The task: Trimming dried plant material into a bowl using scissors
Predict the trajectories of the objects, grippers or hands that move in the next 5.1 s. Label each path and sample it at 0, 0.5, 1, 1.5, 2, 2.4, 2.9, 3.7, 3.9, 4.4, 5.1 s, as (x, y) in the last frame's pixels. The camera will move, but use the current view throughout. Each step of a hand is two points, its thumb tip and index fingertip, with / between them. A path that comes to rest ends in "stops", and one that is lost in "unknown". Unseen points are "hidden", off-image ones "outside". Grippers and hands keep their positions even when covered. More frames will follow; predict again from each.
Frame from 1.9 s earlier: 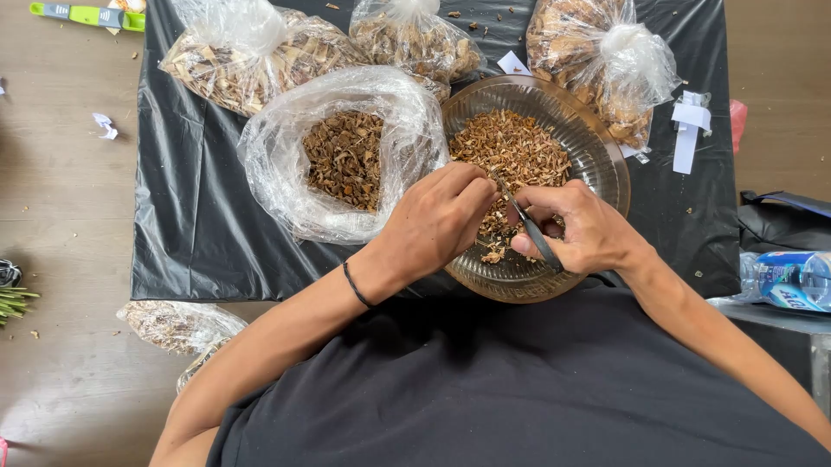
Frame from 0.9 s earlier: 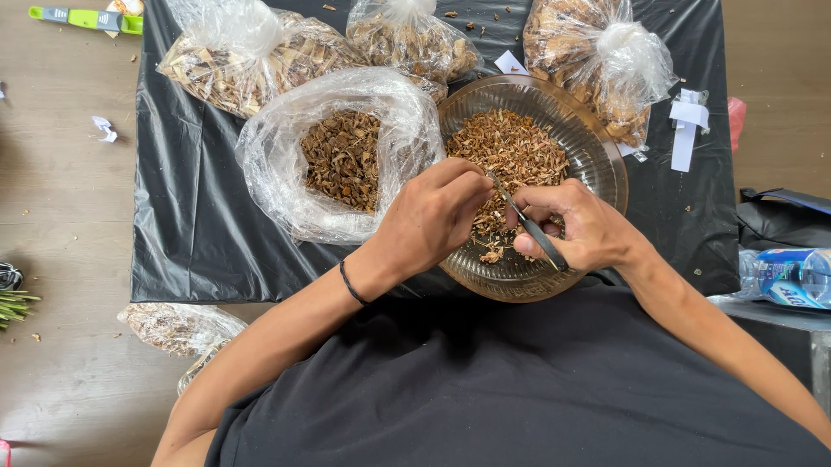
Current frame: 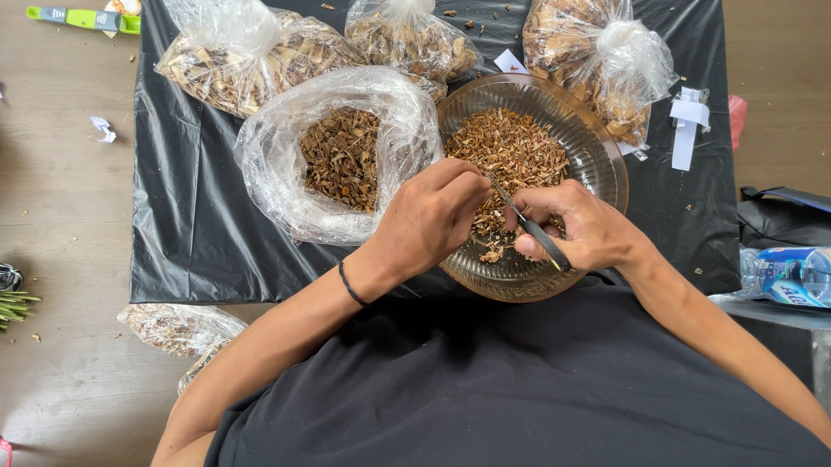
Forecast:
left hand: (483, 188)/(484, 194) (486, 187)/(483, 197) (477, 187)/(482, 196) (482, 186)/(490, 185) (486, 181)/(485, 191) (461, 174)/(483, 174) (439, 209)/(459, 205) (441, 198)/(460, 193) (461, 182)/(469, 185) (478, 192)/(475, 195) (477, 196)/(484, 195)

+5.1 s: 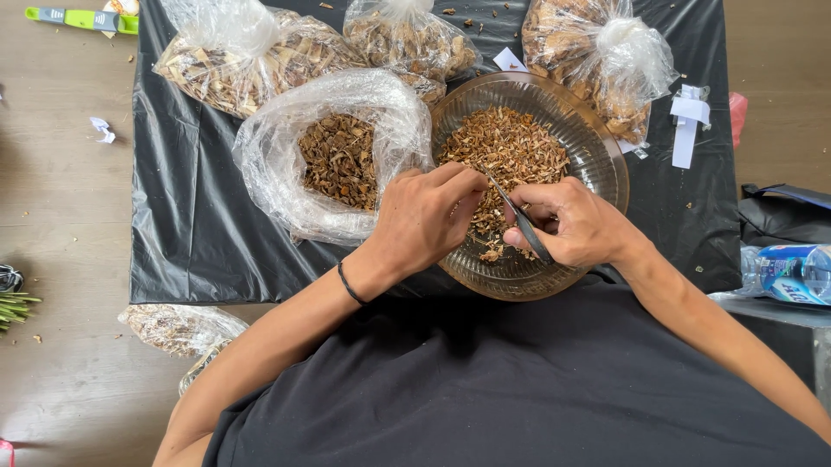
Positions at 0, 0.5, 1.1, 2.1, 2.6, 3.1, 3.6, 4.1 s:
small dried plant piece: (488, 185) (489, 193) (486, 190) (493, 202) (493, 202) (489, 189) (494, 198) (493, 197)
left hand: (476, 194)/(483, 193) (476, 194)/(480, 206) (476, 193)/(472, 202) (479, 203)/(483, 212) (483, 208)/(482, 213) (479, 193)/(484, 197) (484, 197)/(488, 204) (484, 199)/(483, 215)

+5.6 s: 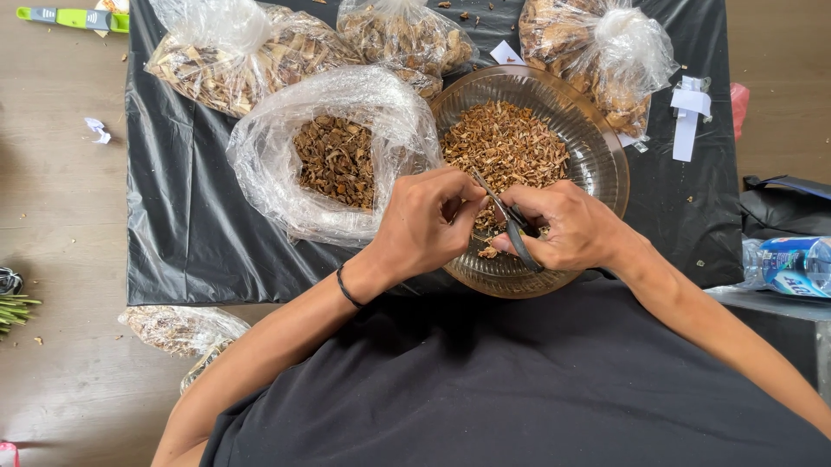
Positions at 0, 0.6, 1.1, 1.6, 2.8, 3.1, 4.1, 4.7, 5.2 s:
left hand: (474, 194)/(474, 209) (469, 184)/(480, 184) (478, 189)/(482, 187) (474, 189)/(483, 194) (474, 195)/(474, 208) (472, 194)/(475, 206) (473, 192)/(480, 201) stops

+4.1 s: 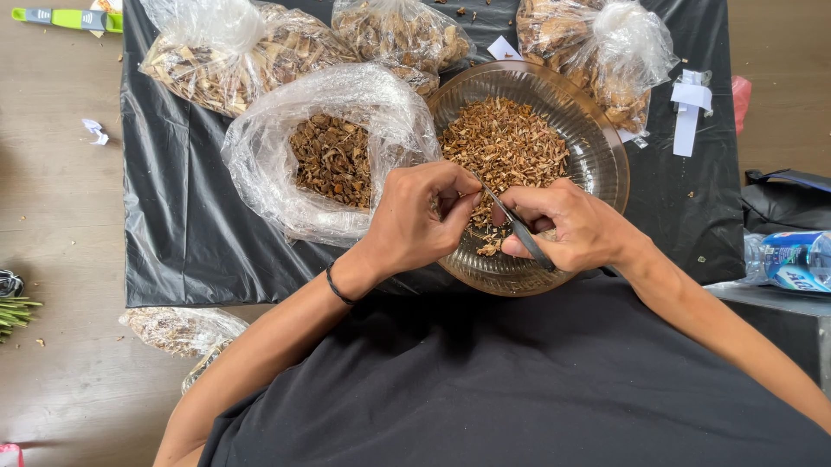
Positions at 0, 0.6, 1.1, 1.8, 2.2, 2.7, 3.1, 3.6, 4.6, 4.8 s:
black-handled scissors: (514, 222) (516, 224) (508, 215) (549, 182) (605, 132) (591, 150) (553, 189) (517, 210) (511, 218) (510, 218)
small dried plant piece: hidden hidden hidden hidden hidden hidden (424, 156) (490, 181) (485, 191) (485, 192)
left hand: (470, 191)/(477, 200) (471, 193)/(479, 196) (474, 191)/(475, 196) (400, 158)/(404, 172) (282, 141)/(301, 156) (290, 135)/(309, 152) (418, 159)/(421, 162) (477, 185)/(486, 183) (479, 191)/(477, 203) (476, 193)/(473, 206)
right hand: (503, 245)/(506, 233) (502, 250)/(508, 234) (498, 237)/(495, 221) (525, 203)/(532, 185) (574, 150)/(589, 119) (562, 167)/(572, 138) (533, 213)/(527, 191) (507, 228)/(500, 220) (499, 236)/(501, 229) (500, 234)/(500, 227)

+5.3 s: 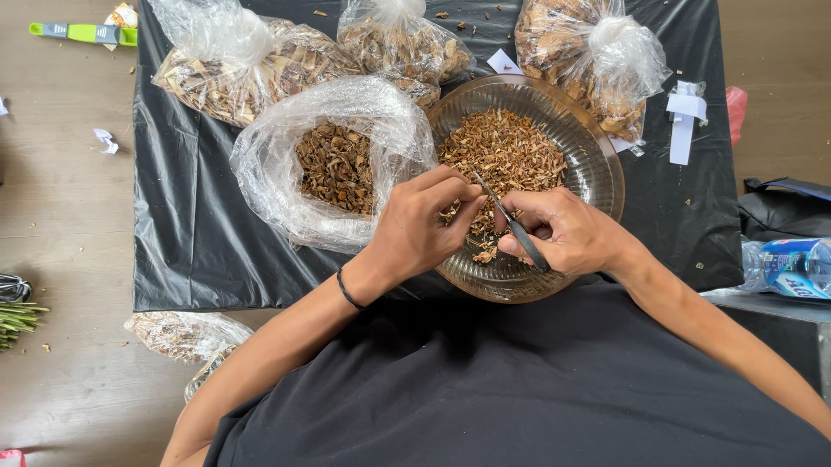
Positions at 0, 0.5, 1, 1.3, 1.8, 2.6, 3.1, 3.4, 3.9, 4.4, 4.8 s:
black-handled scissors: (512, 222) (515, 226) (515, 226) (514, 226) (513, 224) (514, 228) (515, 234) (512, 231) (516, 219) (534, 188) (531, 185)
left hand: (477, 197)/(478, 205) (475, 194)/(477, 204) (477, 195)/(479, 205) (477, 196)/(475, 212) (472, 193)/(472, 209) (475, 194)/(475, 207) (472, 200)/(483, 214) (469, 198)/(478, 212) (472, 198)/(479, 205) (436, 191)/(446, 185) (336, 169)/(331, 139)
right hand: (499, 243)/(495, 237) (506, 245)/(502, 239) (504, 247)/(504, 242) (505, 248)/(504, 241) (503, 248)/(507, 242) (506, 250)/(508, 245) (504, 253)/(510, 249) (504, 250)/(507, 243) (503, 239)/(504, 232) (512, 210)/(539, 197) (512, 208)/(535, 196)

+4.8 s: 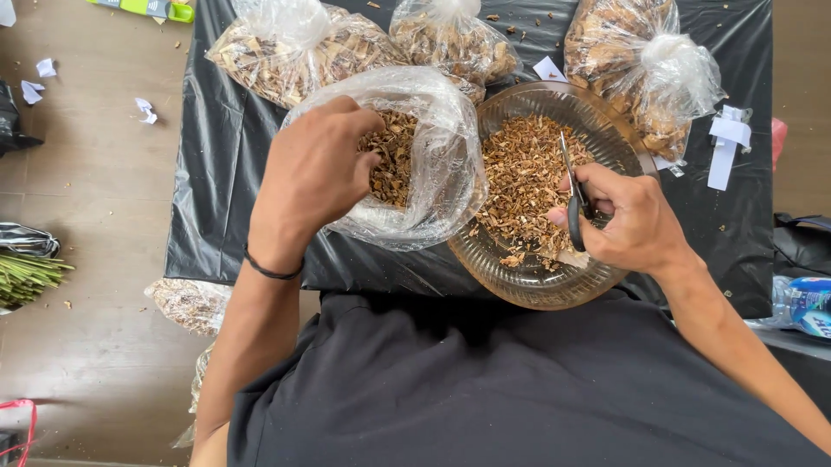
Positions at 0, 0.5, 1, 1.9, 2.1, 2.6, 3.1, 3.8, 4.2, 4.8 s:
left hand: (383, 156)/(380, 126) (362, 166)/(374, 94) (344, 141)/(360, 115) (330, 159)/(338, 168) (331, 161)/(335, 162) (385, 169)/(367, 155) (360, 176)/(344, 136) (344, 174)/(350, 101) (338, 180)/(379, 110) (338, 172)/(355, 111)

